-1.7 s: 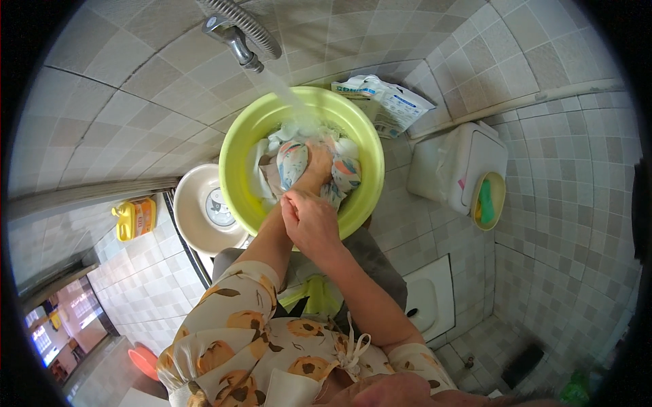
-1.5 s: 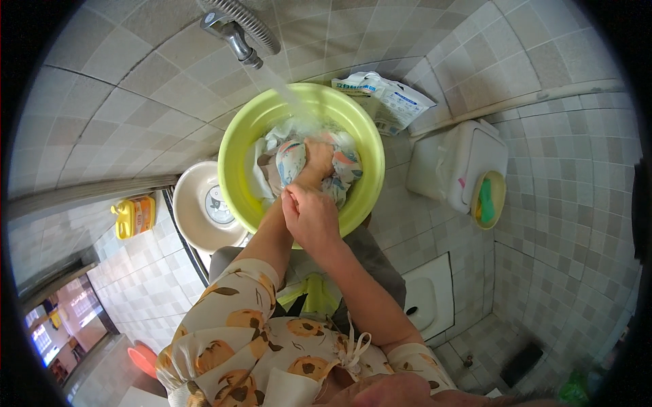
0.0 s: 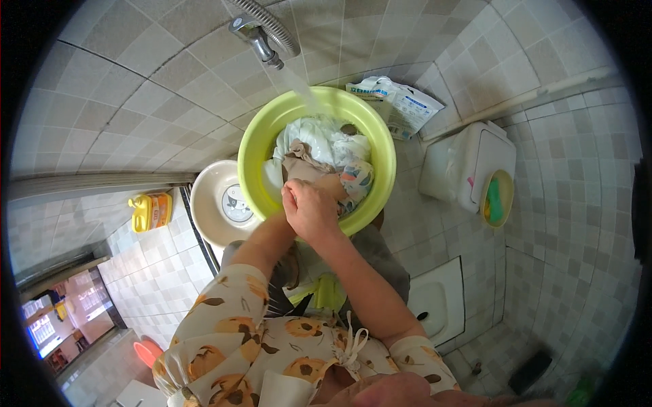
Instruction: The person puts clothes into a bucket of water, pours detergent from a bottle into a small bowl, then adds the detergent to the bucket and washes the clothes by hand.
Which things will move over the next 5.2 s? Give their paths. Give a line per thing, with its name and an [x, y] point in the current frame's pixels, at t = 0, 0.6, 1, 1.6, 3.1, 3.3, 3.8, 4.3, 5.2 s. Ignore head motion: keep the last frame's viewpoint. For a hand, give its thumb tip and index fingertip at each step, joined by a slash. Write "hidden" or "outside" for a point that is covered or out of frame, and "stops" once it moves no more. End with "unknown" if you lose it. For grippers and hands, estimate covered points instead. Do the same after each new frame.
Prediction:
white garment: [318, 137] [341, 146] [338, 149] [345, 157] [330, 157] [325, 155] [326, 149] [338, 140] [313, 146]
beige garment: [304, 168] [304, 168] [304, 168] [304, 168] [304, 168] [304, 168] [304, 168] [319, 169] hidden
left hand: [341, 192]/[340, 184] [326, 167]/[326, 133] [320, 181]/[311, 173] [319, 207]/[313, 195] [321, 188]/[307, 143] [325, 196]/[313, 146] [320, 182]/[309, 147] [315, 167]/[308, 165] [354, 201]/[353, 172]
right hand: [283, 191]/[288, 192] [283, 195]/[292, 200] [282, 191]/[288, 193] [276, 200]/[284, 197] [277, 201]/[283, 202] [273, 201]/[280, 202] [271, 214]/[274, 211] [279, 213]/[283, 210] [297, 189]/[304, 174]

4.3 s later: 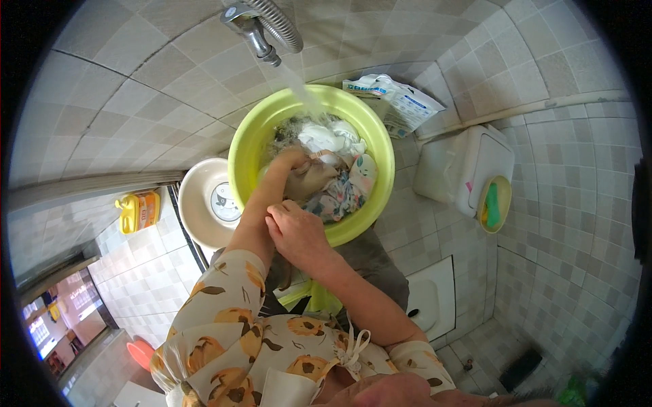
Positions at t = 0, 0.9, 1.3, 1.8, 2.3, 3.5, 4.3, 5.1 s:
white garment: [326, 136] [301, 144] [293, 142] [279, 152] [308, 147] [316, 128] [308, 137] [289, 126]
blue and pink patterned garment: [344, 193] [344, 193] [344, 193] [344, 193] [344, 193] [332, 175] [335, 191] [335, 191]
beige garment: [311, 177] hidden hidden hidden hidden [264, 169] [278, 196] [292, 165]
left hand: [302, 165]/[295, 162] [344, 201]/[343, 171] [337, 193]/[338, 166] [334, 169]/[329, 165] [291, 182]/[288, 149] [330, 174]/[325, 154] [285, 177]/[291, 155] [296, 155]/[293, 149]
right hand: [267, 221]/[271, 217] [286, 195]/[293, 178] [289, 208]/[294, 192] [290, 206]/[296, 195] [292, 200]/[298, 189] [281, 207]/[284, 193] [292, 198]/[295, 187] [266, 211]/[268, 198]

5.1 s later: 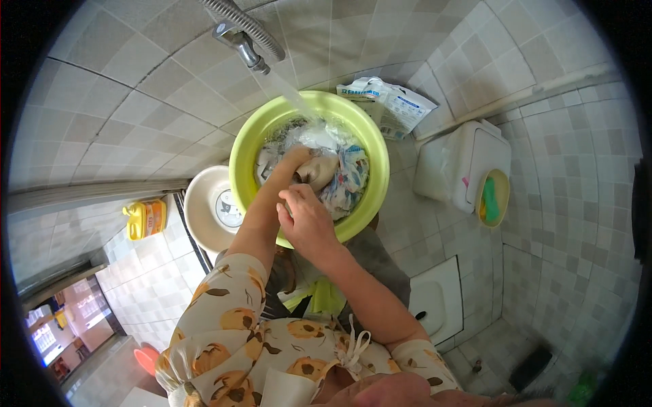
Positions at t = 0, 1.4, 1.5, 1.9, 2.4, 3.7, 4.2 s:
white garment: [318, 135] [330, 160] [348, 159] [338, 133] [324, 146] [389, 129] [355, 147]
beige garment: [318, 171] [327, 201] stops
left hand: [322, 162]/[321, 157] [295, 181]/[280, 185] [309, 184]/[294, 187] [349, 176]/[321, 141] [346, 189]/[335, 184] [340, 140]/[330, 138] [284, 134]/[288, 123]
right hand: [291, 204]/[294, 193] [362, 168]/[363, 147] [381, 158]/[384, 138] [378, 121]/[390, 96] [326, 174]/[323, 146] [422, 83]/[396, 80] [389, 131]/[401, 128]

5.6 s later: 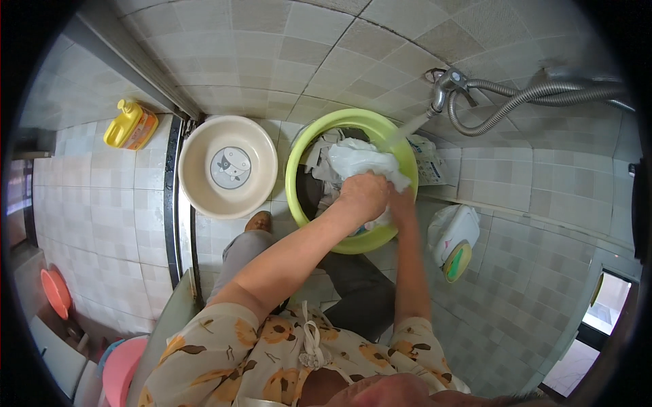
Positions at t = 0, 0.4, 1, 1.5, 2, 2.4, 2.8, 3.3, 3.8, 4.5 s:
white garment: [365, 165] [444, 196] [365, 190] [374, 191] [414, 164] [418, 175] [417, 182] [393, 177] [387, 165] [240, 168]
left hand: [387, 193]/[379, 182] [413, 209]/[421, 158] [375, 193]/[382, 182] [384, 207]/[393, 186] [406, 196]/[410, 155] [417, 197]/[396, 142] [408, 161]/[384, 161] [391, 165]/[390, 164] [367, 149]/[370, 148] [236, 168]/[221, 161]
right hand: [385, 186]/[391, 181] [480, 217]/[483, 200] [454, 149]/[463, 128] [449, 105]/[469, 79] [376, 216]/[409, 183] [425, 188]/[429, 177] [440, 202]/[431, 182] [418, 189]/[405, 174] [413, 179]/[402, 166] [354, 188]/[357, 182]

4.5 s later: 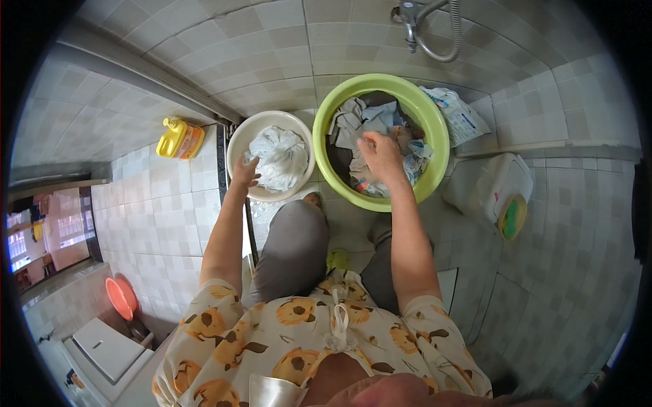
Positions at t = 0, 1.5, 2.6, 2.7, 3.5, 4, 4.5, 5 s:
blue and pink patterned garment: [410, 165] [405, 167] [408, 136] [407, 136] [376, 132] [393, 136] [414, 123] [417, 130]
left hand: [259, 157]/[247, 156] [397, 132]/[398, 126] [394, 131]/[399, 131] [398, 129]/[403, 128] [393, 170]/[392, 162] [385, 179]/[384, 170] [393, 113]/[371, 125] [403, 120]/[407, 114]
right hand: [360, 140]/[364, 136] [367, 174]/[377, 168] [431, 138]/[429, 129] [427, 147]/[430, 129] [388, 146]/[384, 132] [375, 145]/[381, 140] [442, 110]/[438, 109] [458, 119]/[446, 113]

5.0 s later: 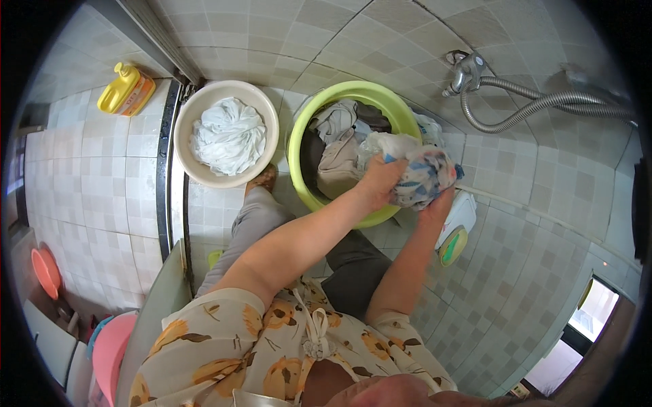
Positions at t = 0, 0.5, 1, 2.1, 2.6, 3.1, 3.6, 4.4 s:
blue and pink patterned garment: [418, 173] [422, 175] [414, 176] [410, 174] [272, 117] [227, 130] stops
left hand: [409, 160]/[412, 153] [429, 168]/[425, 156] [409, 146]/[408, 149] [403, 147]/[397, 147] [235, 89]/[241, 84] [264, 118]/[246, 98] [391, 168]/[380, 154] [404, 171]/[401, 161]
right hand: [451, 171]/[441, 159] [404, 178]/[419, 168] [406, 167]/[421, 151] [407, 162]/[419, 149] [338, 134]/[344, 107] [402, 145]/[404, 136] [352, 174]/[352, 166] [361, 156]/[361, 151]

